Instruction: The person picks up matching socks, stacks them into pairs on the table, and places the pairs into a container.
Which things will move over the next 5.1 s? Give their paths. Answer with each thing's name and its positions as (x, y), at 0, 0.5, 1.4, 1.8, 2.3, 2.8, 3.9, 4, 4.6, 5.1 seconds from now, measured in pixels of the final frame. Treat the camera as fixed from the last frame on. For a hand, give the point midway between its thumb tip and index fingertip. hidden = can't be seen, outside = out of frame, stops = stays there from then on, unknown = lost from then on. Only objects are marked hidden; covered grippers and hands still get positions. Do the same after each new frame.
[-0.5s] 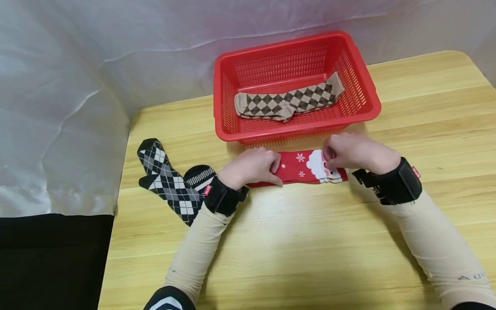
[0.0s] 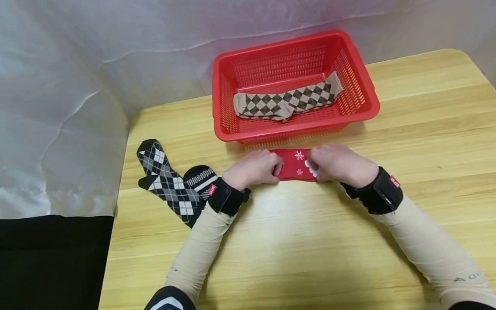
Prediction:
pair of red Santa socks: (292, 164) (294, 164) (291, 163) (293, 164) (292, 164) (293, 165) (293, 168) (293, 168) (293, 172) (295, 177)
left hand: (271, 178) (270, 177) (254, 176) (253, 176) (266, 177) (274, 176) (286, 163) (285, 159) (279, 163) (276, 168)
right hand: (317, 173) (318, 176) (330, 173) (329, 175) (316, 177) (314, 180) (309, 169) (310, 167) (310, 163) (311, 172)

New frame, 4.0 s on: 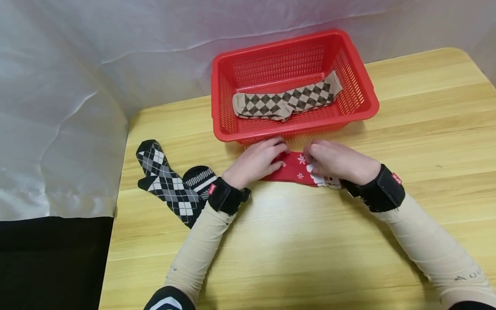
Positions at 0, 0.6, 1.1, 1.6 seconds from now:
left hand: (285, 159) (278, 163) (276, 168) (258, 173)

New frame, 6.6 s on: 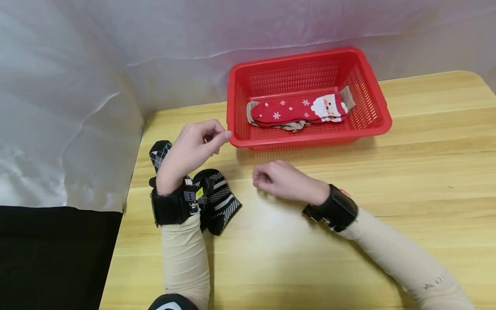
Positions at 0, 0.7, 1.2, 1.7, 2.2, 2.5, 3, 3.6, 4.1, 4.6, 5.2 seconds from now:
black and white striped sock: (218, 200) (222, 206) (226, 198) (262, 192) (294, 192) (306, 191) (309, 186) (303, 186) stops
left hand: (227, 138) (240, 138) (248, 140) (266, 151) (284, 176) (272, 173) (265, 175) (256, 171) (272, 174) (287, 175) (286, 191)
right hand: (252, 185) (218, 181) (226, 182) (259, 175) (290, 179) (307, 184) (326, 182) (332, 177) (328, 176) (324, 173) (309, 186)

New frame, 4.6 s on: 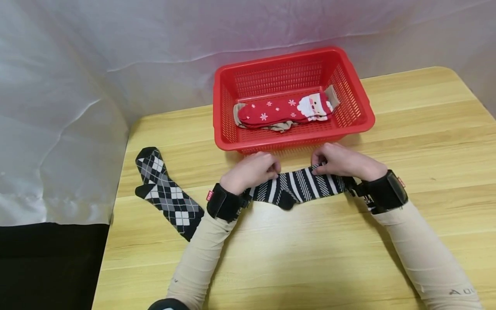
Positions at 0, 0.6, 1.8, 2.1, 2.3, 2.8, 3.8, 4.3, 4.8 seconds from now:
black and white striped sock: (291, 188) (290, 188) (289, 179) stops
left hand: (276, 175) (275, 192) (271, 181) (283, 186) (282, 188) (271, 187) (259, 184) (261, 171) (260, 176)
right hand: (312, 171) (298, 185) (304, 181) (304, 180) (306, 179) (320, 177) (325, 174) stops

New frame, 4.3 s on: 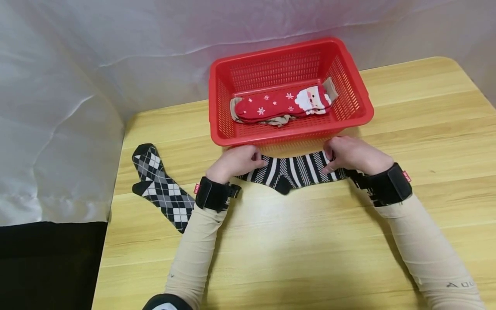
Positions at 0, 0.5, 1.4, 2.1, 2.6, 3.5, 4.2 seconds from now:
left hand: (258, 167) (258, 172) (257, 166) (250, 173) (251, 175) (228, 152) (135, 158)

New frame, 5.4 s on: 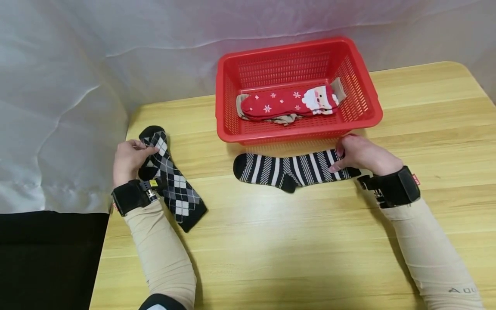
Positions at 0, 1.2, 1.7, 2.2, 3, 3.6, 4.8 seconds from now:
black and grey argyle sock: (168, 177) (235, 159) (260, 161) (272, 152) (290, 156) (293, 167) (291, 171)
left hand: (150, 151) (223, 121) (242, 123) (228, 106) (240, 130) (245, 161) (246, 159)
right hand: (330, 163) (283, 172) (274, 173) (287, 156) (305, 146) (304, 154) (308, 161)

